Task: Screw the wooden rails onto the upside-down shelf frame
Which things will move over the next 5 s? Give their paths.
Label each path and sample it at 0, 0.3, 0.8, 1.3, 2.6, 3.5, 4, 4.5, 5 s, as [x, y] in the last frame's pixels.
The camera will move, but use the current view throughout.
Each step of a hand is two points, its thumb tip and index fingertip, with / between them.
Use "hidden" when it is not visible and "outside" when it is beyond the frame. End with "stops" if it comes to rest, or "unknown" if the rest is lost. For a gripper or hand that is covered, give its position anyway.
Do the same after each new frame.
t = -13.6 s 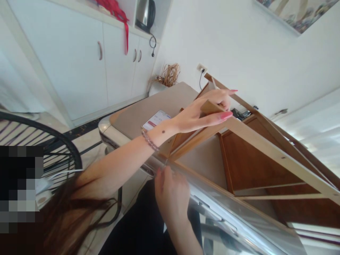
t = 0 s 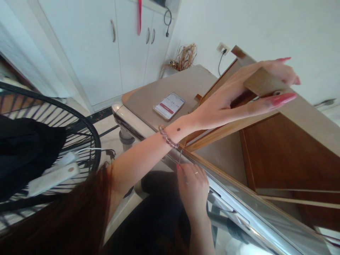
left hand: [272, 104]/[244, 101] [270, 100]/[271, 93] [263, 97]/[280, 69] [272, 95]/[282, 80] [270, 99]/[274, 75] unknown
right hand: [180, 166]/[179, 174] [181, 167]/[180, 174] [179, 165]/[179, 172] [178, 165]/[177, 169] [178, 159]/[170, 158] [180, 158]/[182, 157] [172, 162]/[172, 157] [181, 160]/[175, 172] [178, 160]/[168, 166]

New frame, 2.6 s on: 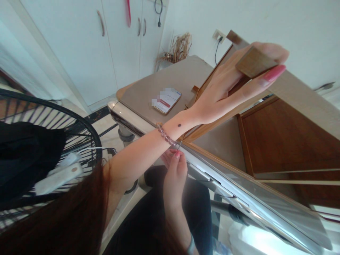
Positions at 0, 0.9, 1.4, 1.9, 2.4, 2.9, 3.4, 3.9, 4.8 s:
right hand: [177, 152]/[170, 151] [180, 150]/[182, 149] [172, 154]/[171, 150] [180, 152]/[176, 164] [177, 152]/[169, 159] [177, 153]/[175, 161] [172, 152]/[179, 150] [174, 150]/[179, 148] [177, 150]/[183, 148]

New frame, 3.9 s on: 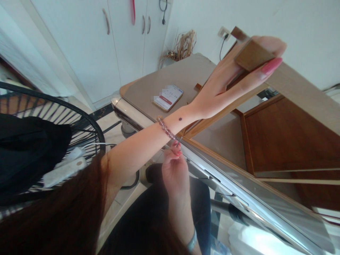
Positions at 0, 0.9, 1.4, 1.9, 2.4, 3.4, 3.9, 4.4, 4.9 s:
left hand: [261, 66]/[266, 63] [266, 66]/[275, 66] [265, 66]/[283, 60] [201, 101]/[198, 87] [176, 146]/[173, 162] [180, 146]/[183, 154] [176, 146]/[182, 153] [174, 147]/[178, 148] [180, 146]/[181, 155]
right hand: [174, 146]/[179, 144] [176, 146]/[183, 144] [177, 143]/[176, 144] [178, 143]/[176, 143] [178, 142]/[174, 143] [243, 178]/[230, 166] [256, 62]/[241, 46] [257, 59]/[244, 47] [256, 57]/[244, 49]

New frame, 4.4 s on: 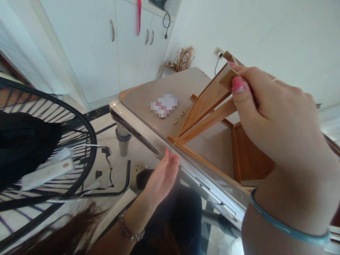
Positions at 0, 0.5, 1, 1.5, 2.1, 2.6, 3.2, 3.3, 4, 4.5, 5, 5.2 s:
left hand: [167, 153]/[171, 154] [173, 152]/[173, 161] [172, 153]/[170, 160] [170, 152]/[171, 151] [169, 159]/[176, 151] [171, 159]/[173, 158] [172, 153]/[170, 161] [172, 152]/[171, 161] [172, 147]/[168, 150] [173, 150]/[174, 148] stops
right hand: [237, 84]/[230, 72] [237, 83]/[230, 73] [238, 84]/[228, 79] [239, 83]/[229, 78] [238, 83]/[231, 82] [236, 83]/[232, 82] [237, 83]/[233, 80] [237, 83]/[233, 80] [236, 83]/[234, 82] [237, 83]/[231, 84] stops

